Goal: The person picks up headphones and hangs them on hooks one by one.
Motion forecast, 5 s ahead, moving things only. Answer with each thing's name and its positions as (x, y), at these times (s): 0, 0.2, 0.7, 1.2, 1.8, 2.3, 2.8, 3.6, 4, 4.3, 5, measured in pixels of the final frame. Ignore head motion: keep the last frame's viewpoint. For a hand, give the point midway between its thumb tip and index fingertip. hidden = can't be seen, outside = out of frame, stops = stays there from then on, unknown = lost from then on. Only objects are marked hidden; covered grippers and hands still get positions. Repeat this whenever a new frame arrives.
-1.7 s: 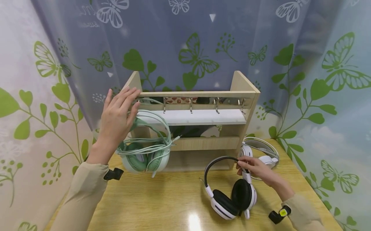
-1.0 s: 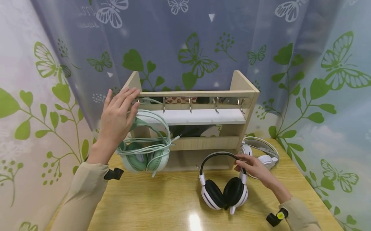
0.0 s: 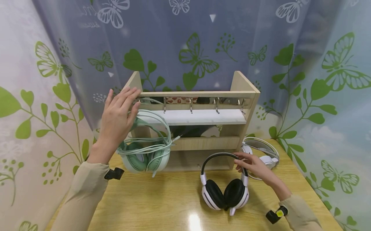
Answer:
black and white headphones: (224, 185) (225, 185) (225, 186) (223, 186) (219, 184) (217, 181) (214, 177) (212, 174) (211, 172) (209, 170) (206, 168)
right hand: (232, 156) (232, 156) (233, 155) (232, 156) (230, 155) (227, 152) (226, 148) (225, 145) (224, 144) (222, 142) (220, 140)

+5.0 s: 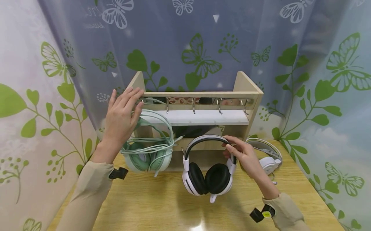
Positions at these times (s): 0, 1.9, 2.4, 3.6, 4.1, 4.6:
black and white headphones: (209, 169) (204, 160) (204, 158) (200, 151) (200, 149) (199, 148)
right hand: (222, 140) (219, 131) (219, 128) (217, 121) stops

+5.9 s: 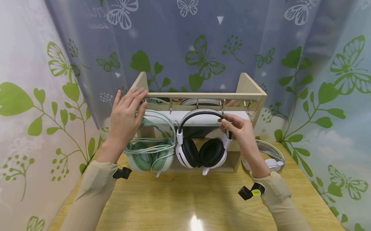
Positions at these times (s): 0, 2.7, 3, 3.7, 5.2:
right hand: (220, 117) (230, 123) (235, 125) (249, 128) (260, 147)

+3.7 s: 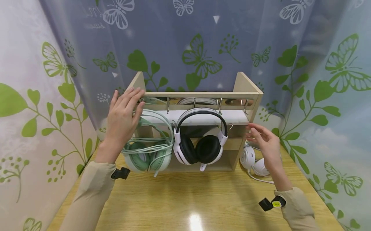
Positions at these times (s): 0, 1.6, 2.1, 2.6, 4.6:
right hand: (246, 127) (257, 145) (258, 153) (257, 158) (255, 168)

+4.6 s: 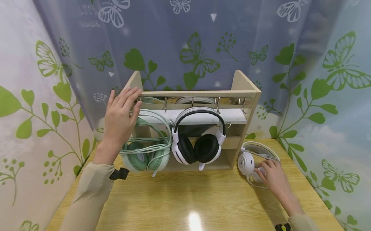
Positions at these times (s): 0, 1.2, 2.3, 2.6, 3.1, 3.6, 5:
white headphones with gray cable: (258, 162) (258, 170) (257, 175) stops
right hand: (253, 166) (254, 176) (254, 181) (254, 177) (259, 164) (266, 153) (274, 157)

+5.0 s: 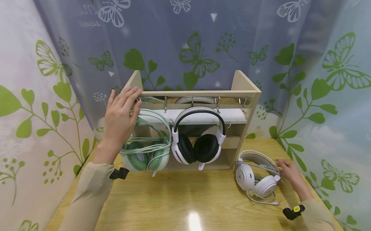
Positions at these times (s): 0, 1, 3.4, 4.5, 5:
white headphones with gray cable: (257, 175) (257, 175) (257, 179) (252, 181) (252, 181)
right hand: (274, 157) (273, 160) (271, 154) (263, 152) (263, 152)

